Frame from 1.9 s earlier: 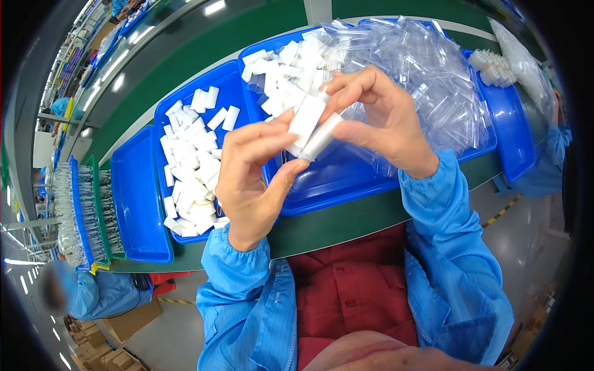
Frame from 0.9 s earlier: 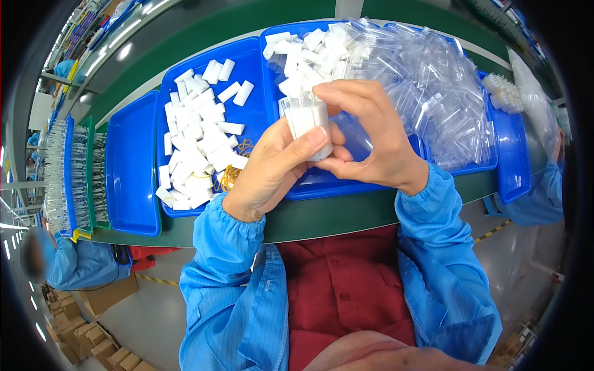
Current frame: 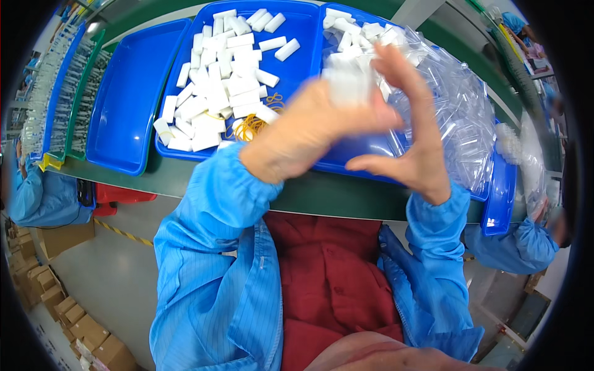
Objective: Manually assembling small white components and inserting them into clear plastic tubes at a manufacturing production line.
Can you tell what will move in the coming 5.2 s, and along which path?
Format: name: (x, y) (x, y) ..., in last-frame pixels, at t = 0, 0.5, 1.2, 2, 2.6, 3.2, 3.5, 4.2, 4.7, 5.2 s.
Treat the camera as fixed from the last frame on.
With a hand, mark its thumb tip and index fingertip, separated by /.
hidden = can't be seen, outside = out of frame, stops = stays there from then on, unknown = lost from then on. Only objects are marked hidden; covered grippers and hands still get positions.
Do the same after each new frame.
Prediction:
bundle of clear tubes with white inserts: (349, 83) (196, 38) (300, 58) (312, 75) (360, 135) (334, 114) (369, 149) (257, 24) (300, 56) (377, 68)
yellow rubber band: hidden hidden (367, 68) (352, 108) (342, 134) (397, 133) (349, 149) (249, 39) (289, 67) (355, 81)
black tweezers: hidden hidden (324, 125) (324, 125) (324, 125) (324, 125) (324, 125) (324, 125) (328, 125) (428, 77)
left hand: (389, 113)/(387, 107) (245, 27)/(224, 15) (356, 87)/(343, 79) (380, 113)/(367, 78) (351, 138)/(368, 54) (383, 133)/(362, 92) (357, 141)/(366, 62) (294, 34)/(284, 25) (341, 70)/(329, 57) (396, 101)/(376, 68)
right hand: (352, 151)/(387, 57) (269, 119)/(274, 113) (399, 71)/(379, 57) (506, 120)/(488, 78) (356, 160)/(380, 102) (412, 176)/(417, 85) (352, 164)/(367, 126) (343, 110)/(336, 104) (349, 117)/(345, 109) (442, 81)/(436, 60)

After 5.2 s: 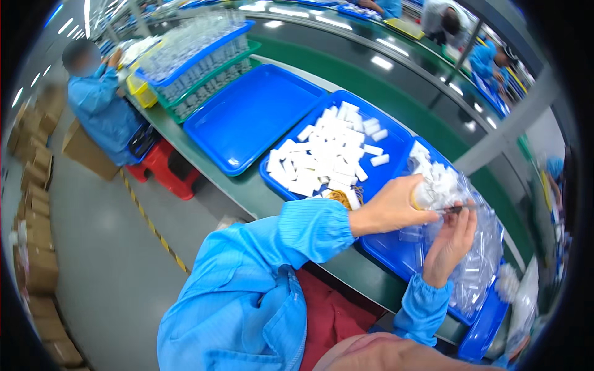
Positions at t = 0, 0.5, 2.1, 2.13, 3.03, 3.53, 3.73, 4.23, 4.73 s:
bundle of clear tubes with white inserts: (430, 194) (420, 200) (404, 224) (405, 224) (411, 218) (403, 220) (405, 221) (414, 208) (421, 199)
yellow rubber band: (414, 198) (409, 205) (393, 228) (394, 228) (402, 220) (395, 225) (395, 226) (417, 212) (424, 205)
black tweezers: (458, 208) (456, 214) (462, 213) (465, 213) (474, 219) (458, 216) (460, 214) (471, 214) (444, 221)
left hand: (433, 218)/(429, 194) (427, 216)/(426, 196) (413, 251)/(407, 240) (414, 251)/(408, 239) (420, 241)/(421, 214) (412, 238)/(411, 217) (412, 243)/(411, 226) (424, 196)/(425, 194) (429, 198)/(427, 174)
right hand: (466, 212)/(468, 198) (451, 214)/(453, 202) (439, 216)/(443, 207) (444, 214)/(446, 205) (477, 224)/(476, 209) (444, 220)/(444, 208) (439, 216)/(444, 204) (459, 218)/(457, 205) (408, 222)/(434, 198)

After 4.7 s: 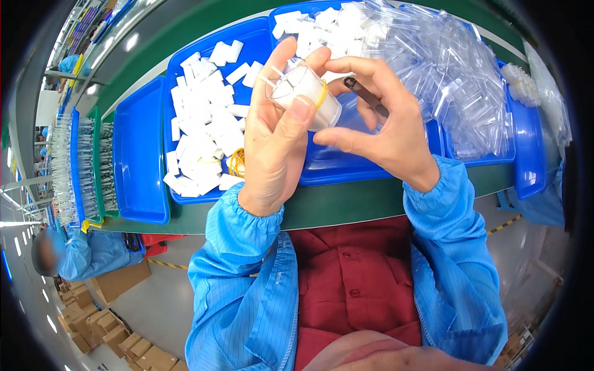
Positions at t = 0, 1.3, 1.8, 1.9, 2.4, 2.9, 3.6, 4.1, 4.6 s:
bundle of clear tubes with white inserts: (306, 95) (311, 95) (335, 87) (322, 97) (305, 96) (317, 115) (322, 121) (322, 124) (325, 126)
yellow rubber band: (320, 97) (308, 118) (326, 105) (314, 115) (296, 108) (307, 132) (311, 139) stops
black tweezers: (368, 96) (409, 64) (425, 70) (408, 58) (407, 48) (417, 67) (404, 66) (391, 82) (389, 84)
left hand: (300, 94)/(298, 48) (343, 113)/(314, 73) (366, 103)/(341, 74) (357, 113)/(331, 73) (340, 106)/(309, 76) (350, 130)/(331, 110) (356, 138)/(335, 118) (351, 135)/(331, 114) (350, 136)/(332, 108)
right hand: (323, 132)/(333, 69) (404, 44)/(377, 51) (457, 52)/(436, 52) (433, 44)/(413, 37) (421, 41)/(404, 29) (419, 64)/(414, 40) (392, 77)/(387, 53) (361, 103)/(361, 78) (369, 101)/(365, 79)

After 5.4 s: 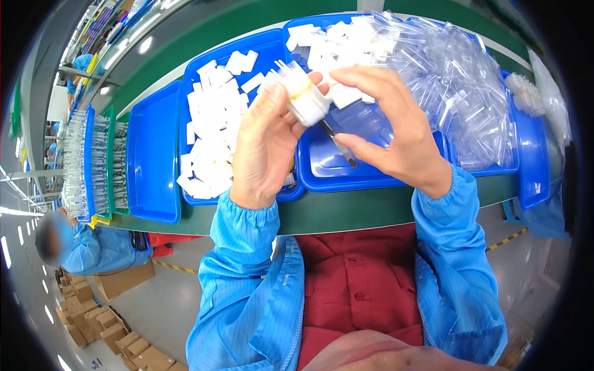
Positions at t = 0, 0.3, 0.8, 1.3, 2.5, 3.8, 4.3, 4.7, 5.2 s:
bundle of clear tubes with white inserts: (299, 94) (335, 133) (327, 141) (337, 124) (287, 102) (332, 127) (263, 93) (297, 100) (363, 124)
yellow rubber band: (301, 93) (335, 134) (328, 143) (335, 127) (286, 114) (328, 140) (274, 85) (310, 97) (363, 121)
black tweezers: (339, 142) hidden hidden hidden (337, 156) (398, 81) (361, 117) (336, 141) (336, 141)
left hand: (268, 83)/(296, 71) (295, 98)/(333, 98) (288, 120)/(345, 108) (368, 156)/(322, 93) (322, 109)/(299, 85) (354, 136)/(337, 107) (274, 82)/(267, 64) (315, 103)/(296, 70) (360, 175)/(343, 85)
right hand: (349, 137)/(339, 77) (347, 163)/(335, 89) (342, 184)/(329, 106) (356, 135)/(343, 93) (347, 151)/(341, 141) (408, 81)/(411, 61) (371, 135)/(375, 125) (358, 149)/(343, 133) (372, 165)/(378, 89)

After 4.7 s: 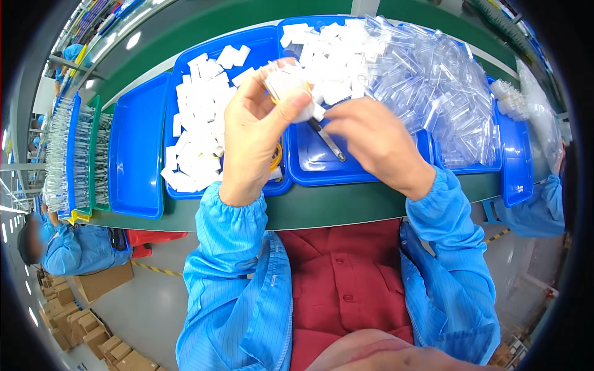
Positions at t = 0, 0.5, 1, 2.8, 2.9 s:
bundle of clear tubes with white inserts: (291, 91) (356, 116) (356, 122) (362, 133) (363, 138)
yellow rubber band: (304, 88) (356, 113) (356, 124) (362, 136) (363, 142)
left hand: (310, 93)/(292, 63) (351, 166)/(339, 77) (345, 149)/(351, 92) (350, 159)/(361, 109) (346, 161)/(358, 117)
right hand: (347, 143)/(333, 127) (363, 156)/(373, 82) (365, 153)/(367, 89) (378, 173)/(376, 95) (372, 173)/(366, 99)

